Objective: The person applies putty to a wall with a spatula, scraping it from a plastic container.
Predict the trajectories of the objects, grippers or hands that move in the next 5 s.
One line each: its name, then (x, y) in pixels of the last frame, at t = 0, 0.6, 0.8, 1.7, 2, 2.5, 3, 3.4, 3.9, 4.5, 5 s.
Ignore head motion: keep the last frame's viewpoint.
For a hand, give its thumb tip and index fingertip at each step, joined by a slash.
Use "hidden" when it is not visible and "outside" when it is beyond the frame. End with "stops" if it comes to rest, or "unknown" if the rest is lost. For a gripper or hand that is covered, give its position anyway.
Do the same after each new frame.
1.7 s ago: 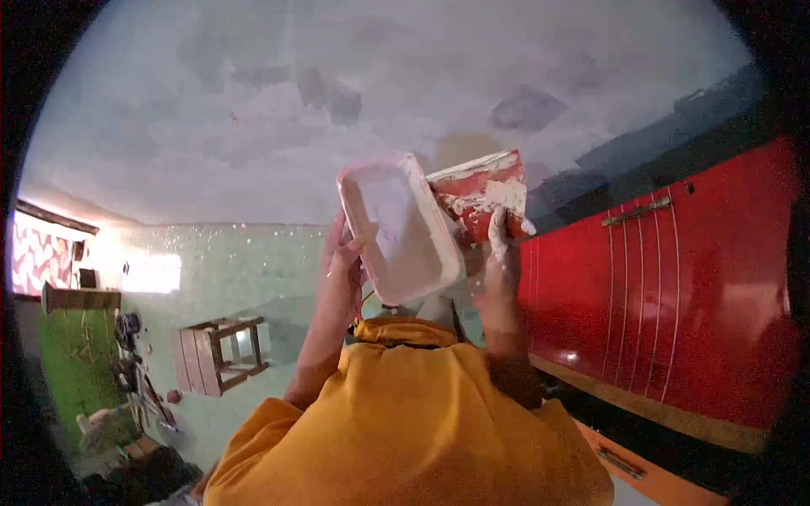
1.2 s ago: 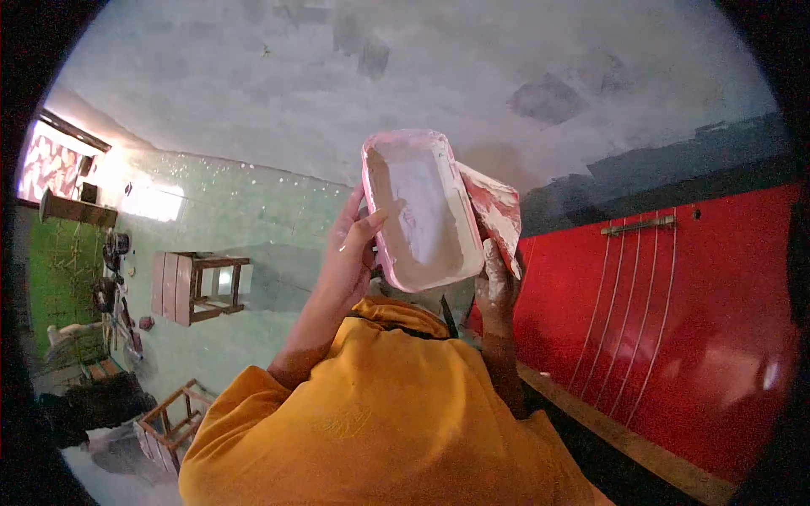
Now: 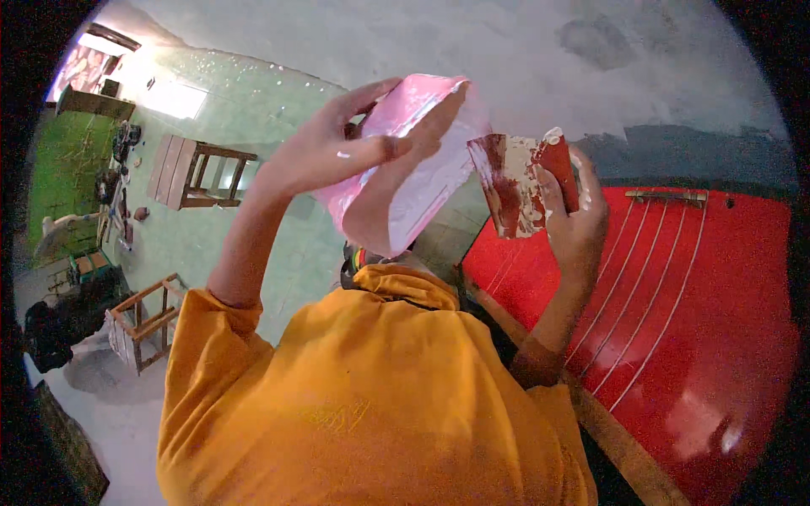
pink plastic putty container: (405, 164) (393, 173) (389, 168) (368, 126) (373, 131) (379, 132) (375, 130) (375, 131) (375, 133) (375, 130) (376, 108)
red putty spatula: (521, 183) (434, 213) (420, 216) (626, 69) (569, 78) (578, 75) (573, 84) (615, 63) (606, 41) (579, 47) (677, 113)
left hand: (398, 140)/(395, 87) (426, 137)/(423, 115) (425, 134)/(416, 127) (340, 90)/(364, 91) (358, 96)/(376, 102) (360, 94)/(378, 102) (362, 93)/(380, 101) (361, 95)/(379, 100) (357, 99)/(376, 103) (354, 96)/(375, 99) (339, 85)/(363, 86)
right hand: (547, 167)/(566, 144) (448, 192)/(453, 166) (424, 189)/(425, 170) (613, 84)/(644, 73) (564, 95)/(587, 74) (570, 92)/(590, 68) (568, 104)/(587, 81) (601, 82)/(618, 61) (592, 61)/(607, 35) (575, 65)/(586, 41) (655, 113)/(674, 104)

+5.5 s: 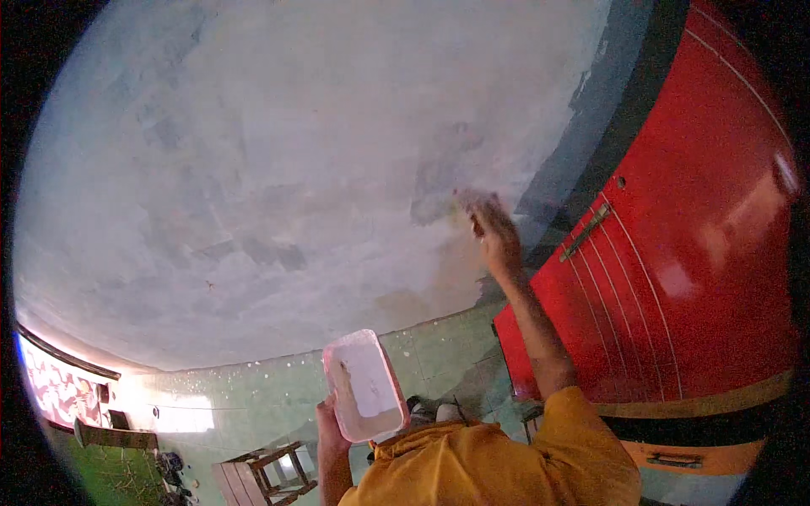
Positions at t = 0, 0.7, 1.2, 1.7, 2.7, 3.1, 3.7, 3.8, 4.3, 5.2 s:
pink plastic putty container: (364, 386) (382, 372) (388, 350) (389, 386) (382, 417) (378, 417) (383, 409) (383, 409) (392, 406) (367, 401)
red putty spatula: (476, 209) (455, 232) (439, 304) (433, 333) (430, 315) (431, 328) (447, 344) (449, 344) (450, 342) (429, 401)
left hand: (331, 391)/(346, 378) (352, 391)/(353, 371) (355, 383)/(340, 363) (365, 422)/(346, 398) (360, 433)/(322, 395) (368, 427)/(322, 390) (368, 413)/(327, 380) (368, 413)/(327, 381) (379, 398)/(342, 367) (338, 388)/(345, 382)
right hand: (484, 221)/(476, 197) (454, 238)/(451, 234) (455, 324)/(436, 308) (462, 353)/(442, 347) (438, 297)/(428, 265) (433, 309)/(418, 279) (445, 325)/(432, 294) (447, 325)/(436, 294) (444, 320)/(428, 296) (423, 377)/(410, 377)

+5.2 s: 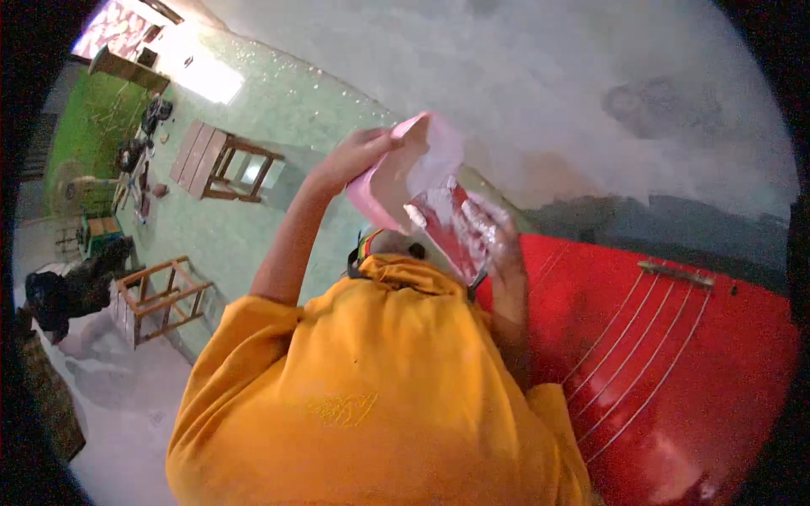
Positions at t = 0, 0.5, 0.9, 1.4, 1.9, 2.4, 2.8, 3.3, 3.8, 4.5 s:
pink plastic putty container: (405, 171) (389, 141) (373, 148) (407, 162) (425, 166) (425, 169) (426, 171) (431, 172) (430, 170) (408, 163)
red putty spatula: (449, 228) (524, 162) (687, 240) (666, 206) (643, 185) (622, 185) (633, 179) (655, 191) (670, 182) (621, 138)
left hand: (401, 134)/(405, 138) (354, 117)/(376, 111) (354, 117)/(380, 112) (386, 128)/(406, 126) (401, 130)/(423, 129) (399, 135)/(424, 133) (398, 135)/(418, 136) (409, 137)/(428, 137) (405, 135)/(425, 136) (381, 135)/(402, 133)
right hand: (472, 204)/(459, 194) (542, 183)/(534, 173) (666, 245)/(685, 244) (639, 213)/(670, 205) (639, 205)/(655, 189) (619, 202)/(637, 186) (631, 190)/(648, 174) (646, 200)/(666, 185) (656, 195)/(676, 177) (621, 161)/(633, 136)

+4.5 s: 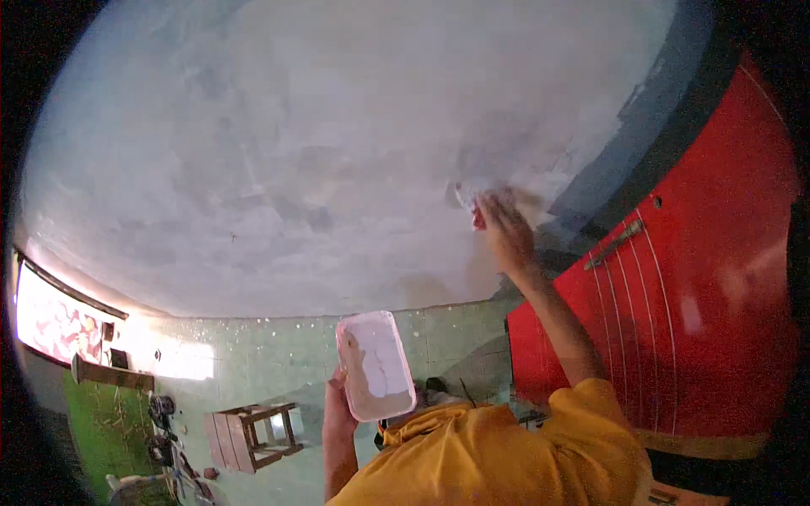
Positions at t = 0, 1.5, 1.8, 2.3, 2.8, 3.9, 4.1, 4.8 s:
pink plastic putty container: (376, 367) (366, 357) (337, 338) (296, 348) (285, 344) (301, 361) (299, 365) (299, 376)
red putty spatula: (481, 201) (483, 145) (426, 227) (331, 314) (276, 365) (374, 323) (403, 298) (405, 228)
left hand: (342, 366)/(354, 349) (332, 371)/(336, 347) (303, 352)/(310, 333) (274, 370)/(265, 336) (274, 377)/(269, 340) (274, 370)/(278, 331) (269, 373)/(283, 340) (270, 382)/(281, 358)
right hand: (497, 215)/(486, 190) (481, 168)/(475, 138) (434, 226)/(430, 222) (330, 323)/(345, 304) (276, 359)/(277, 338) (380, 315)/(387, 305) (409, 299)/(410, 295) (404, 251)/(405, 225)

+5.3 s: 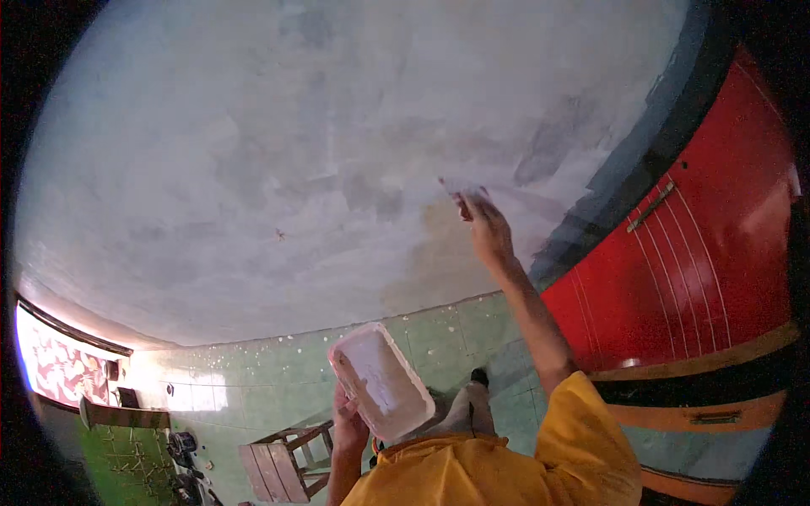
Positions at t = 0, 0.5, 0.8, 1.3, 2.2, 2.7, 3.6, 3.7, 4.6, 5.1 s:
pink plastic putty container: (382, 382) (387, 377) (389, 375) (385, 378) (424, 389) (494, 429) (495, 469) (492, 471) (479, 459) (477, 446)
red putty spatula: (463, 195) (452, 197) (448, 122) (500, 131) (498, 354) (544, 398) (571, 401) (573, 401) (538, 428) (515, 462)
left hand: (351, 397)/(351, 370) (357, 389)/(355, 361) (360, 389)/(360, 360) (357, 392)/(356, 363) (392, 402)/(384, 376) (455, 448)/(459, 420) (474, 476)/(455, 434) (474, 477)/(451, 435) (490, 430)/(476, 409) (469, 429)/(466, 418)
right hand: (470, 210)/(465, 186) (464, 211)/(455, 186) (458, 147)/(449, 116) (506, 149)/(500, 121) (504, 369)/(496, 357) (538, 421)/(537, 396) (585, 399)/(589, 374) (586, 399)/(589, 376) (548, 414)/(542, 395) (523, 446)/(517, 449)

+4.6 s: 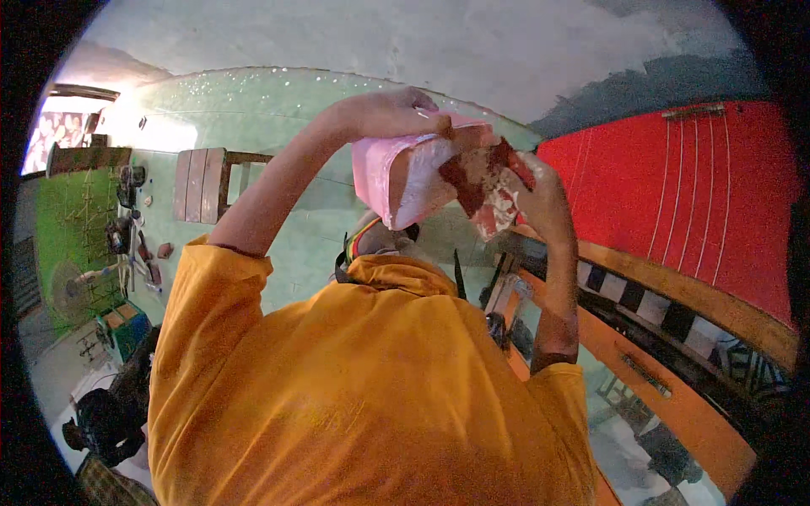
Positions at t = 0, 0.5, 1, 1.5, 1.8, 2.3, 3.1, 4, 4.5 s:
pink plastic putty container: (408, 171) (410, 175) (384, 118) (331, 89) (355, 116) (373, 142) (353, 145) (351, 131) (380, 100)
red putty spatula: (486, 183) (439, 221) (435, 124) (423, 70) (491, 56) (477, 56) (482, 32) (457, 52) (459, 103)
left hand: (440, 123)/(434, 116) (413, 141)/(415, 143) (350, 102)/(367, 96) (297, 73)/(318, 71) (334, 95)/(345, 103) (349, 129)/(357, 133) (322, 135)/(338, 133) (320, 128)/(334, 124) (344, 92)/(378, 94)
right hand: (505, 169)/(509, 149) (457, 204)/(448, 211) (458, 116)/(445, 116) (430, 70)/(428, 67) (490, 63)/(493, 59) (477, 68)/(479, 52) (478, 44)/(480, 24) (460, 55)/(465, 52) (479, 100)/(469, 97)

